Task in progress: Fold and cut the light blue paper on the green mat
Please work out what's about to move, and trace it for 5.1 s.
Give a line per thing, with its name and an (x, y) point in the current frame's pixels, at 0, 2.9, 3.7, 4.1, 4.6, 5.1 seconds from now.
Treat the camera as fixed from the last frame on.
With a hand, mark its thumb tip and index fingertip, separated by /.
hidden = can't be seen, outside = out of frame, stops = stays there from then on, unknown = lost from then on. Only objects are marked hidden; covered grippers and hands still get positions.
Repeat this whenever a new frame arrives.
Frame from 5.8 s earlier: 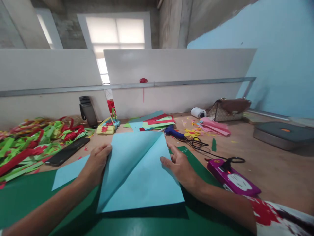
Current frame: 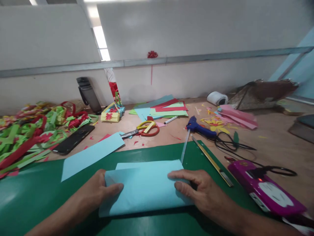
large light blue paper sheet: (146, 188) (154, 193) stops
left hand: (125, 185)/(117, 194) (158, 219)/(154, 178) (158, 221)/(154, 181) (158, 220)/(154, 182) (158, 223)/(154, 182) (158, 224)/(157, 183)

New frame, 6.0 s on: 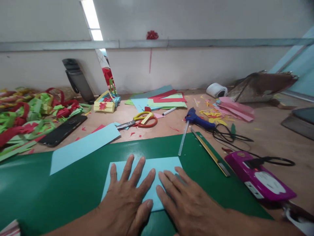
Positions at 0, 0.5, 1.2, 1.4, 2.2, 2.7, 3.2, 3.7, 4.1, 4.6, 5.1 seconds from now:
large light blue paper sheet: (146, 184) (147, 184) (146, 186) (147, 186) (146, 186) (140, 171) stops
left hand: (153, 201)/(156, 173) (148, 198)/(154, 171) outside/(176, 210) outside/(162, 214) outside/(130, 211) (136, 208)/(142, 188) (144, 226)/(154, 195) (142, 225)/(153, 196) outside/(160, 195) outside/(164, 194) (116, 227)/(130, 199)
right hand: (161, 224)/(157, 191) (186, 228)/(175, 194) outside/(177, 195) outside/(176, 195) (187, 235)/(175, 206) (181, 196)/(172, 191) (175, 189)/(154, 191) (185, 192)/(166, 190) (204, 186)/(181, 186) (183, 193)/(164, 192) (182, 189)/(164, 191)

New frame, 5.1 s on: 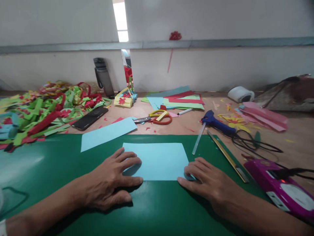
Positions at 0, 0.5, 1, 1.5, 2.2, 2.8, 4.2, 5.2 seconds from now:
large light blue paper sheet: (155, 161) (153, 161) (154, 163) (154, 162) (154, 166) (160, 164) (156, 160) (154, 161)
left hand: (134, 202)/(145, 183) (111, 192)/(122, 184) (127, 166)/(131, 149) (123, 139)/(121, 147) (133, 152)/(128, 147) (148, 181)/(150, 150) (147, 176)/(154, 152) (136, 153)/(145, 147)
right hand: (196, 185)/(177, 183) (196, 185)/(178, 183) (191, 172)/(178, 161) (177, 182)/(170, 157) (179, 179)/(176, 148) (190, 154)/(183, 138) (183, 154)/(178, 146) (187, 159)/(189, 164)

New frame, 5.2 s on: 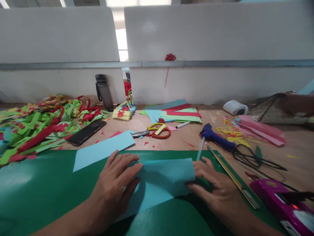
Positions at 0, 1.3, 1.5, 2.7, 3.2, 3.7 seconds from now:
large light blue paper sheet: (152, 184) (157, 191) (156, 192) (165, 174) (160, 190) (158, 190)
left hand: (133, 174)/(142, 168) (148, 235)/(153, 220) (142, 224)/(147, 221) (131, 177)/(137, 174) (129, 220)/(140, 187) (121, 228)/(133, 219)
right hand: (188, 181)/(190, 186) (204, 204)/(187, 199) (201, 211)/(181, 203) (212, 185)/(203, 181) outside/(184, 224) (191, 215)/(195, 224)

